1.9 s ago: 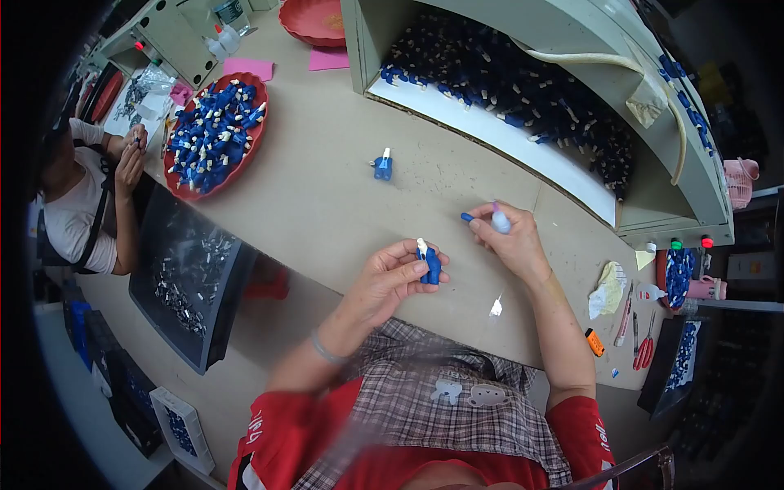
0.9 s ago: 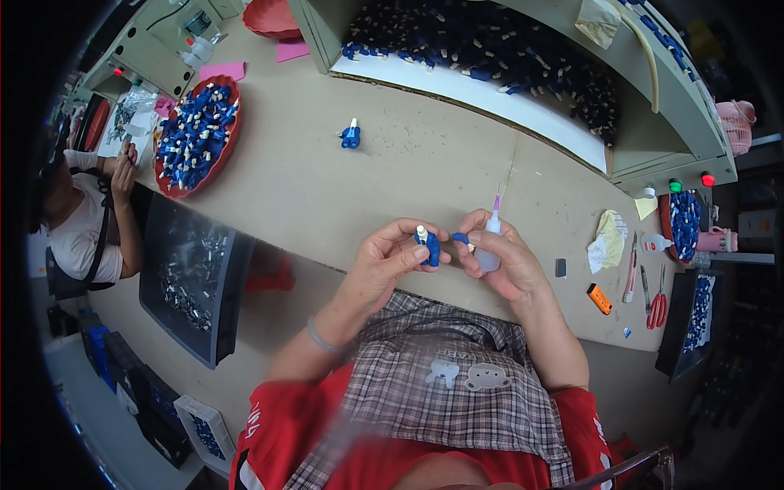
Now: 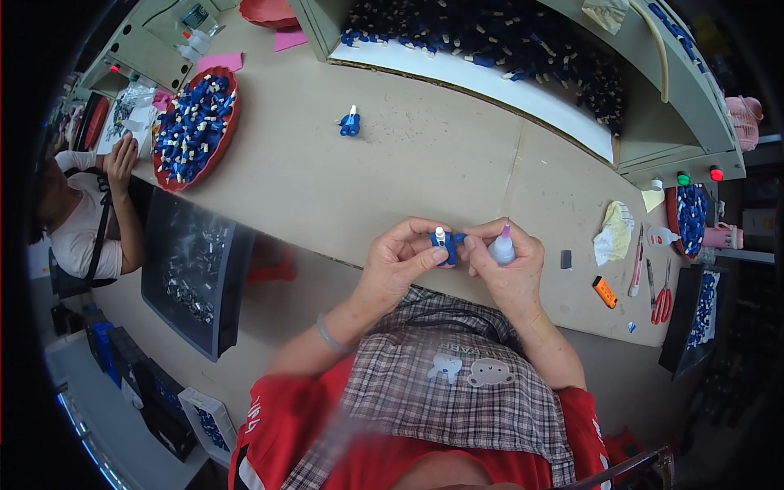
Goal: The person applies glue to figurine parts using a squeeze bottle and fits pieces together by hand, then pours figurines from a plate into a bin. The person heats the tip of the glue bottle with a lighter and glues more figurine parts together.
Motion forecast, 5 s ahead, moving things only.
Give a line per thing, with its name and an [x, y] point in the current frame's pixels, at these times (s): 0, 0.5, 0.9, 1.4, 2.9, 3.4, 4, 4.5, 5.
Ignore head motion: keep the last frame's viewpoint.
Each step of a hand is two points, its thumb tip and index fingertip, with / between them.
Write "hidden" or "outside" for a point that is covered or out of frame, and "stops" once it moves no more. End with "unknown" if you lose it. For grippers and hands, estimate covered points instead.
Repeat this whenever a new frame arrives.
blue figurine body with white neck: [443, 246] [443, 250] [440, 264] [438, 277] [436, 275] [443, 256] [449, 264] [440, 241] [417, 227]
glue squeeze bottle with purple tip: [502, 249] [498, 264] [490, 281] [485, 292] [480, 288] [493, 263] [494, 246] [504, 224] [427, 79]
small blue figurine arm: [459, 239] [457, 248] [451, 259] [448, 272] [445, 270] [454, 253] hidden hidden hidden
left hand: [443, 252]/[446, 231] [447, 258]/[448, 233] [434, 259]/[445, 242] [428, 272]/[443, 261] unknown
right hand: [470, 239]/[467, 233] [463, 247]/[467, 243] [457, 263]/[459, 256] [449, 278]/[455, 272] [448, 275]/[454, 270] [460, 258]/[461, 254] [470, 241]/[470, 227] [491, 225]/[489, 202] [411, 87]/[410, 78]

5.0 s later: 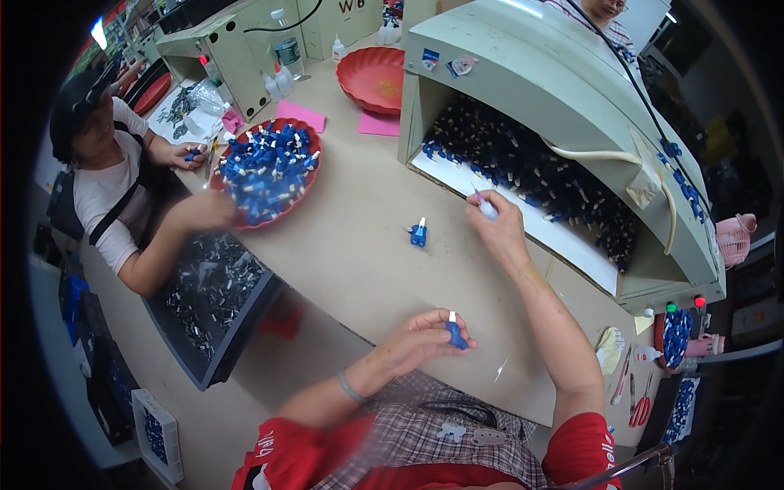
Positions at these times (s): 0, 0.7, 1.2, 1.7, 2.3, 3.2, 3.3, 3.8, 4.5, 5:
blue figurine body with white neck: [456, 333] [460, 332] [455, 321] [481, 349] [479, 358] [476, 358] [476, 357] [479, 351] [477, 345] [465, 342]
glue squeeze bottle with purple tip: [486, 208] [446, 163] [521, 292] [518, 376] [507, 395] [504, 392] [503, 391] [504, 388] [494, 386] [478, 386]
small blue figurine arm: hidden hidden [489, 283] [492, 348] [489, 360] [485, 361] [484, 360] hidden hidden hidden
left hand: [448, 334]/[462, 323] [452, 331]/[467, 321] [449, 322]/[463, 308] [474, 350]/[483, 332] [473, 368]/[480, 343] [473, 368]/[477, 343] [472, 367]/[477, 343] [476, 361]/[483, 339] [478, 350]/[490, 337] [461, 347]/[473, 335]
right hand: [472, 212]/[472, 203] [457, 162]/[452, 151] [493, 288]/[492, 276] [497, 359]/[501, 348] [498, 374]/[497, 361] [494, 373]/[494, 362] [493, 372]/[493, 361] [495, 368]/[494, 356] [484, 360]/[487, 355] [475, 370]/[472, 353]

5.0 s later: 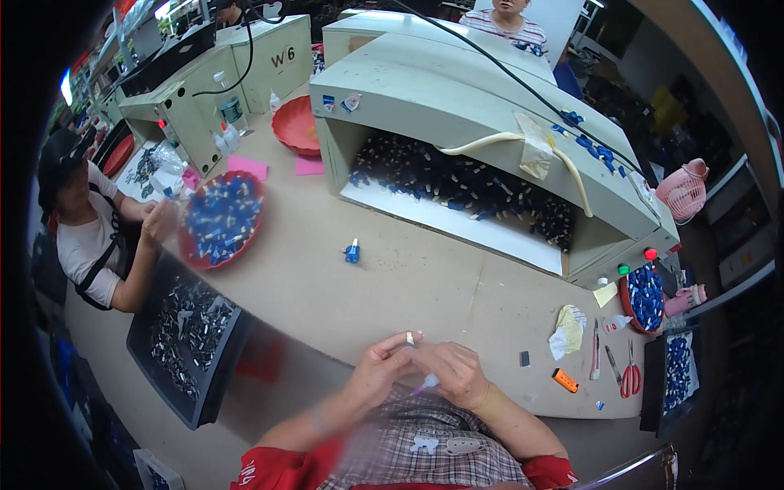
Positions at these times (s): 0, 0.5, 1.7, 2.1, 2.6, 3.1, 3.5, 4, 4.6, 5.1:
blue figurine body with white neck: [410, 343] [393, 336] [237, 228] [262, 244] hidden hidden hidden hidden hidden hidden
blue figurine body with white neck: [353, 252] [353, 252] [353, 252] [353, 252] [353, 252] [364, 269] [437, 341] [451, 362] stops
glue squeeze bottle with purple tip: [430, 381] [463, 349] [456, 338] [472, 338] [467, 338] [467, 335] [492, 338] [516, 360] [509, 368] [509, 366]
left hand: [409, 349]/[420, 336] [385, 327]/[398, 321] [222, 222]/[234, 212] [247, 231]/[256, 221] [285, 219]/[288, 203] [372, 270]/[369, 260] [426, 330]/[443, 318] [438, 354]/[456, 342] [437, 356]/[454, 344] [441, 359]/[455, 352]
right hand: [425, 367]/[415, 349] [442, 341]/[450, 324] [441, 332]/[444, 323] [455, 329]/[455, 323] [451, 328]/[453, 324] [450, 330]/[453, 321] [485, 342]/[492, 320] [519, 361]/[527, 330] [510, 370]/[522, 339] [506, 368]/[519, 340]

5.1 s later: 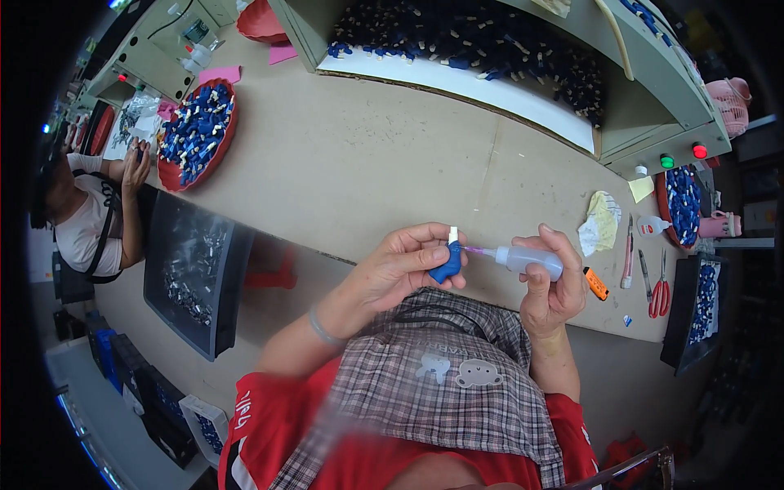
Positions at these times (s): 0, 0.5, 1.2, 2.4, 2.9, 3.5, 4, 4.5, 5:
blue figurine body with white neck: [448, 260] [448, 257] [442, 250] [444, 251] [445, 251] [443, 243] [443, 247] [437, 225] [268, 181]
glue squeeze bottle with purple tip: [529, 261] [524, 263] [519, 260] [515, 255] [514, 253] [513, 249] [510, 251] [531, 218] [524, 188]
left hand: [443, 247]/[463, 238] [442, 245]/[452, 235] [437, 242]/[451, 228] [439, 241]/[452, 231] [441, 240]/[454, 233] [436, 234]/[457, 224] [438, 236]/[458, 226] [428, 214]/[446, 202] [291, 173]/[305, 152]
right hand: [525, 263]/[543, 226] [511, 268]/[538, 233] [510, 265]/[532, 232] [505, 259]/[526, 229] [503, 256]/[525, 227] [505, 253]/[525, 223] [503, 252]/[521, 225] [532, 215]/[536, 200] [516, 193]/[522, 171]

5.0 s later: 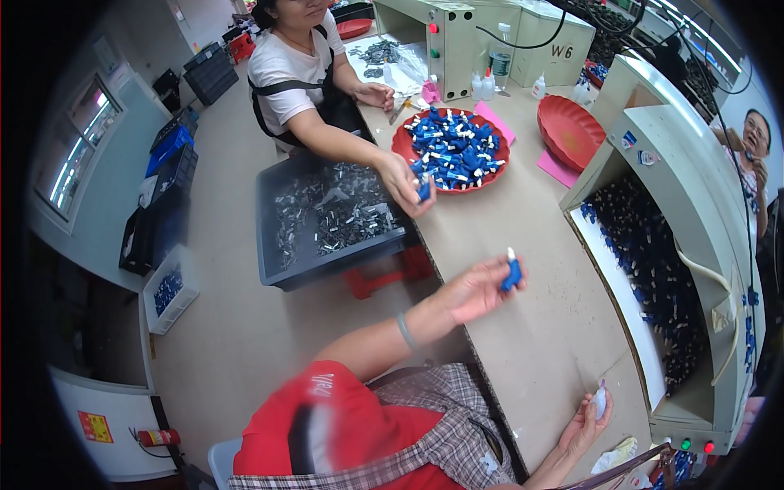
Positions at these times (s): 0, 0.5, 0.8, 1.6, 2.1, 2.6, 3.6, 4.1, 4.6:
blue figurine body with white neck: [512, 273] [487, 248] [498, 255] [539, 341] [541, 350] [565, 388] [506, 358] [487, 357] [456, 257]
glue squeeze bottle with purple tip: [600, 402] [599, 405] [593, 419] [666, 369] [654, 380] [586, 414] stops
small blue figurine arm: hidden hidden hidden hidden [647, 364] [604, 383] [486, 413] [471, 411] [464, 409]
left hand: [507, 270]/[524, 265] [477, 240]/[494, 234] [488, 247]/[504, 241] [539, 332]/[548, 330] [541, 341]/[550, 339] [565, 382]/[575, 373] [505, 352]/[519, 343] [483, 349]/[501, 341] [448, 250]/[466, 246]
right hand: [593, 401]/[606, 389] [602, 406]/[609, 390] [590, 411]/[604, 402] [659, 369]/[663, 360] [641, 370]/[645, 364] [573, 395]/[577, 392] [545, 452]/[556, 450] [469, 414]/[472, 407] [469, 409]/[471, 399]

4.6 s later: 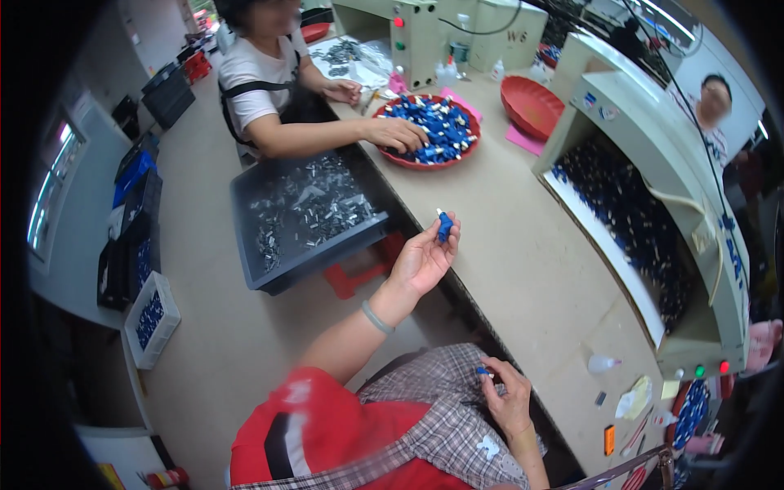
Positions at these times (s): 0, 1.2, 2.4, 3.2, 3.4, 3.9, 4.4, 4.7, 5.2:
blue figurine body with white neck: [443, 227] [522, 374] [516, 385] [507, 390] [506, 391] [513, 394] [518, 388] [513, 390] [512, 390]
small blue figurine arm: [484, 371] [548, 374] [540, 386] [531, 392] [531, 393] [540, 392] [543, 388] [538, 388] [535, 388]
left hand: [435, 221]/[451, 216] [519, 376]/[529, 361] [509, 388]/[521, 377] [505, 393]/[515, 385] [503, 394]/[513, 386] [505, 391]/[521, 387] [508, 380]/[526, 382] [508, 381]/[522, 382] [507, 383]/[519, 381]
right hand: [485, 375]/[485, 363] [534, 380]/[543, 375] [522, 398]/[533, 390] [512, 402]/[523, 395] [511, 403]/[522, 396] [516, 401]/[526, 399] [521, 394]/[531, 392] [517, 394]/[526, 392] [516, 393]/[524, 392]

